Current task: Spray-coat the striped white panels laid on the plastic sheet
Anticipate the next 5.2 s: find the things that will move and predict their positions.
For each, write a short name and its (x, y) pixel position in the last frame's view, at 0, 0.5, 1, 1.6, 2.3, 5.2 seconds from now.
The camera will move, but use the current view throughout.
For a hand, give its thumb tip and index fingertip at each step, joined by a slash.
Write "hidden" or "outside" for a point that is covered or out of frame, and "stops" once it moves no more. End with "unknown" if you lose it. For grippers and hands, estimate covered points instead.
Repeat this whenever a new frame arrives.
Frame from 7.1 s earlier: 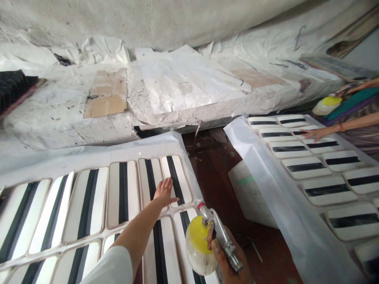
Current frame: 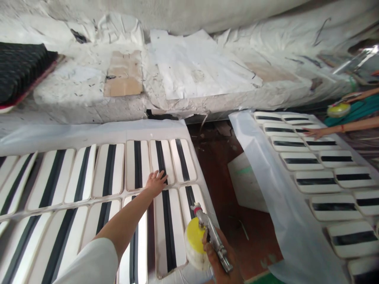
metal spray gun with yellow cup: (204, 238) (199, 216) (201, 209) (209, 264) (208, 267) (177, 198)
left hand: (165, 184)/(167, 176) (165, 184)/(168, 176) (165, 184)/(168, 176) (165, 184)/(166, 176) (164, 184)/(165, 174) (164, 177)/(164, 160)
right hand: (210, 248)/(211, 230) (203, 222)/(205, 208) (204, 214)/(203, 201) (215, 274)/(217, 251) (212, 277)/(216, 254) (181, 201)/(184, 193)

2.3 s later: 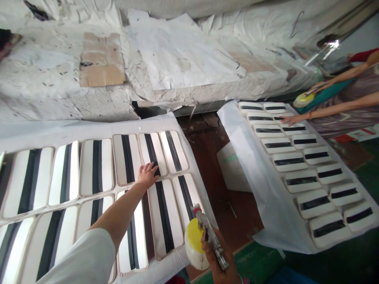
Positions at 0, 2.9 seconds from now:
metal spray gun with yellow cup: (203, 240) (171, 185)
left hand: (158, 176)/(157, 167) (157, 169)/(155, 153)
right hand: (206, 247)/(209, 229) (175, 187)/(177, 180)

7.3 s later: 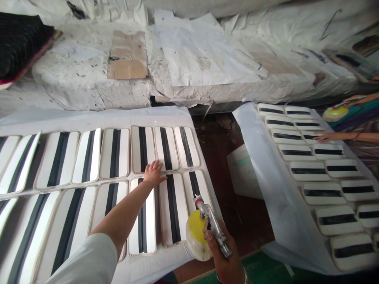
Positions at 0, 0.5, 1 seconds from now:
metal spray gun with yellow cup: (205, 230) (202, 246) (200, 244)
right hand: (207, 238)/(211, 221) (205, 253)/(207, 232) (204, 254)/(205, 232)

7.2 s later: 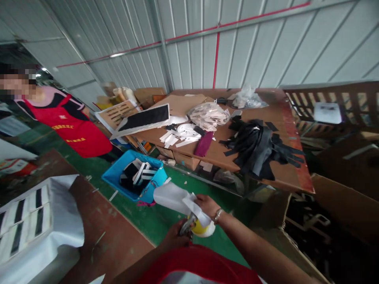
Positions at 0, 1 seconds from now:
metal spray gun with yellow cup: (197, 225) (138, 212)
small translucent white sheet: (176, 199) (133, 190)
left hand: (188, 239)/(192, 225) (128, 220)/(137, 213)
right hand: (195, 198)/(193, 200) (142, 191)/(148, 196)

